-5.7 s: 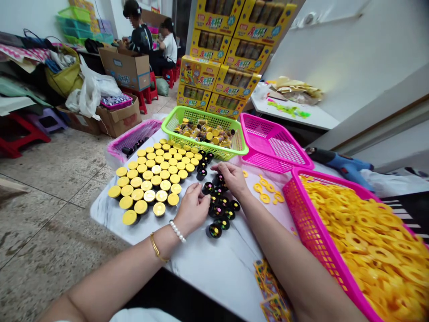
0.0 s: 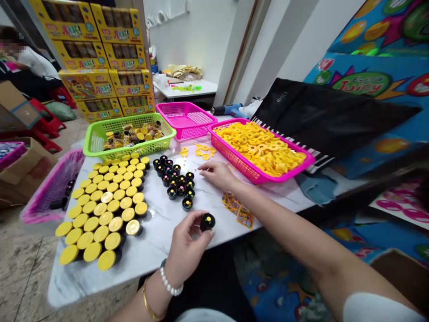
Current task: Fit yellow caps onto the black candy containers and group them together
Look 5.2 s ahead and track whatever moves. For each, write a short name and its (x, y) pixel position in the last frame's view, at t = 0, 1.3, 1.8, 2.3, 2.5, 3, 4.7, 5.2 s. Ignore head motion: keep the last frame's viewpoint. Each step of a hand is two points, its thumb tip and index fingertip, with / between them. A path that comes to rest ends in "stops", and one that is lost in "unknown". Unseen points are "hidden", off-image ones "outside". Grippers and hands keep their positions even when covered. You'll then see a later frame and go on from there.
black candy container: (207, 222) (202, 228) (207, 230) (212, 234) (207, 231) (200, 223) hidden hidden
left hand: (212, 233)/(209, 218) (210, 236)/(209, 225) (209, 240)/(208, 225) (213, 249)/(212, 227) (209, 242)/(206, 221) (204, 233)/(200, 217) unknown
right hand: (202, 173)/(198, 172) (210, 226)/(207, 231) (205, 200)/(196, 202) (190, 172)/(191, 173) (187, 166)/(187, 166) (191, 167)/(193, 167) (187, 177)/(183, 179) (187, 172)/(188, 174)

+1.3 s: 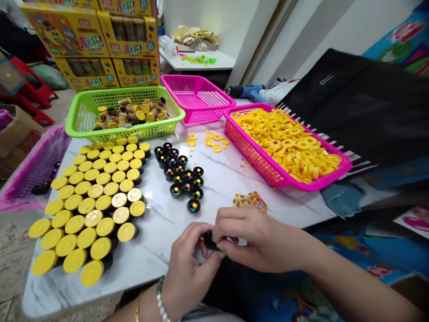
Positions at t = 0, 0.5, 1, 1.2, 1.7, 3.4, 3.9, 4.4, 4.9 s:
black candy container: (210, 240) (216, 242) (220, 246) (216, 244) (208, 234) hidden hidden (213, 240) (212, 239)
left hand: (218, 250)/(218, 236) (217, 255)/(218, 237) (219, 262)/(222, 238) (216, 256)/(216, 232) (212, 245)/(209, 227) unknown
right hand: (223, 243)/(219, 250) (219, 210)/(207, 211) (197, 165)/(198, 166) (193, 157)/(193, 158) (198, 158)/(201, 159) (194, 171)/(188, 173) (194, 165)/(194, 167) (209, 202)/(210, 206) (205, 187)/(201, 191)

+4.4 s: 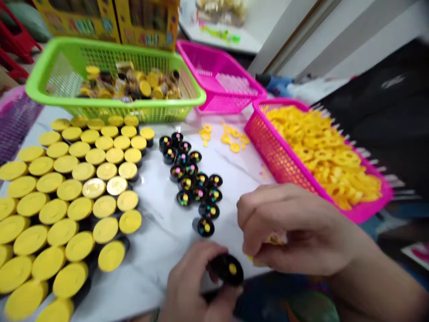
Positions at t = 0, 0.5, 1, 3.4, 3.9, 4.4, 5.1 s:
black candy container: (227, 269) (226, 269) (225, 269) hidden hidden (224, 260) (223, 260)
right hand: (239, 232)/(245, 242) (231, 203)/(224, 207) (205, 157)/(205, 159) (204, 155)/(200, 150) (201, 167)/(199, 170) (210, 167)/(208, 171) (255, 295)/(250, 307)

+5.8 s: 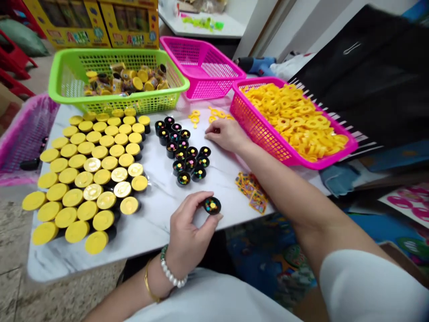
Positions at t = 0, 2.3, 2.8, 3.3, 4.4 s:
black candy container: (212, 206) (175, 207) (176, 212) (178, 218) (180, 213)
left hand: (214, 214)/(212, 196) (180, 215)/(175, 202) (190, 258)/(184, 231) (184, 221)/(182, 211) (186, 222)/(184, 210)

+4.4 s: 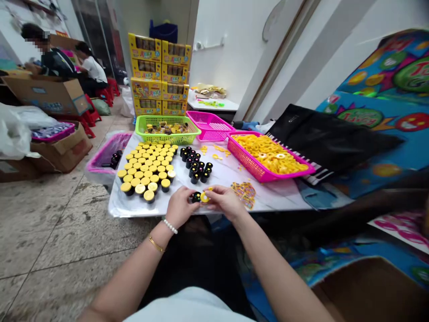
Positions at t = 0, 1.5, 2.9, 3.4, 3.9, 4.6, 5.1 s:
black candy container: (196, 197) (195, 201) (201, 214) (199, 210) (195, 206) (173, 185) (173, 185)
yellow plastic cap: (205, 197) (198, 198) (201, 209) (200, 207) (198, 204) (173, 182) (173, 182)
left hand: (199, 203)/(198, 195) (203, 199)/(205, 201) (198, 214)/(201, 210) (202, 212)/(201, 210) (198, 209)/(195, 195) (193, 201)/(190, 194) (197, 184)/(199, 184)
right hand: (203, 194)/(204, 193) (196, 193)/(202, 200) (200, 191)/(204, 201) (196, 201)/(200, 202) (193, 196)/(199, 199) (211, 177)/(213, 175) (228, 158)/(227, 159)

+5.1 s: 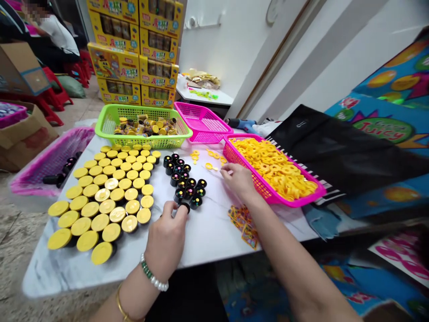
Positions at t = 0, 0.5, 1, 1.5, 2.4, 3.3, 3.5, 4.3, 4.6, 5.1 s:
black candy container: (184, 207) (180, 230) (180, 236) (179, 237) (180, 238) (181, 238) (181, 240) (183, 248) (184, 245) (180, 248)
yellow plastic cap: (210, 166) (217, 173) (193, 237) (180, 235) (183, 236) (181, 235) (181, 237) (183, 245) (182, 244) (178, 245)
left hand: (181, 215)/(184, 214) (180, 238)/(179, 219) (178, 241)/(180, 229) (178, 243)/(184, 232) (178, 246)/(185, 233) (181, 234)/(184, 241) (186, 249)/(184, 226) (182, 238)/(184, 242) (188, 251)/(186, 237) (182, 249)/(185, 241)
right hand: (223, 170)/(222, 169) (216, 175)/(220, 177) (197, 236)/(187, 240) (181, 231)/(178, 230) (186, 228)/(185, 232) (181, 228)/(186, 232) (181, 229)/(188, 233) (181, 236)/(188, 230) (196, 229)/(193, 233) (172, 238)/(187, 239)

